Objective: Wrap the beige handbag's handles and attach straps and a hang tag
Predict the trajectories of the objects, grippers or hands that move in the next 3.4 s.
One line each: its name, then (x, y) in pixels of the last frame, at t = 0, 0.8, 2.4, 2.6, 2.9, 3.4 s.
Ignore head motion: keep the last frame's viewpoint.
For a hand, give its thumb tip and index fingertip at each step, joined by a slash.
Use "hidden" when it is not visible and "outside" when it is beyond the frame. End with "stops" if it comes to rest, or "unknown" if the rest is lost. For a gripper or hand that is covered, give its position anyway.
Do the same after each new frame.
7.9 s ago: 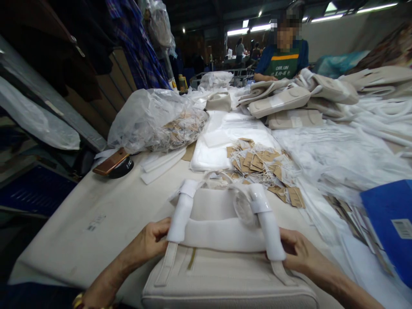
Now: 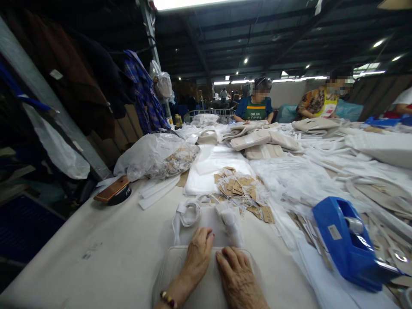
left hand: (209, 236)/(213, 235) (221, 216)/(235, 210) (222, 219)/(222, 218) (220, 220)/(221, 217) (212, 219)/(212, 217) (187, 210)/(181, 205)

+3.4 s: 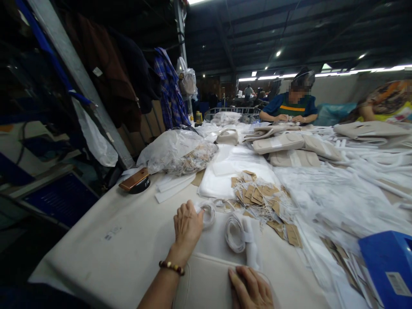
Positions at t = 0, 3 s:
beige handbag: (216, 270) (219, 229)
left hand: (199, 213)/(193, 206) (226, 213)/(227, 221)
right hand: (241, 288)/(230, 274) (313, 243)/(309, 242)

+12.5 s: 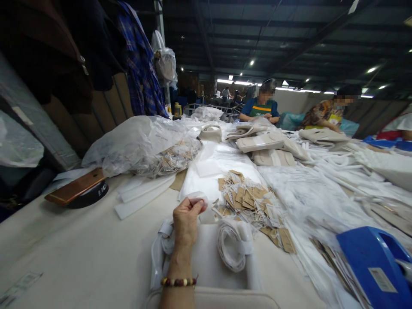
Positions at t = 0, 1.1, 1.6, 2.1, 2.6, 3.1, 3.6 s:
white wrapping paper strip: (201, 204) (189, 199) (204, 207) (205, 287) outside outside outside
left hand: (205, 201)/(202, 202) (195, 202)/(197, 204) (207, 215)/(209, 216) (210, 244)/(212, 253) outside/(217, 308) outside outside

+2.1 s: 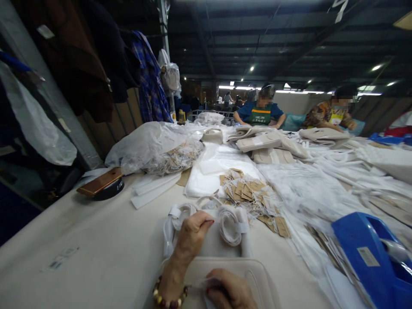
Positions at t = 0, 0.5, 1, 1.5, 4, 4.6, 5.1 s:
white wrapping paper strip: (207, 253) (214, 271) (216, 278) (215, 296) outside (214, 305) outside
left hand: (211, 219)/(213, 228) (206, 264)/(217, 267) (210, 290)/(219, 286) outside outside outside/(220, 290) outside/(218, 289)
right hand: (212, 291)/(206, 286) outside outside outside unknown

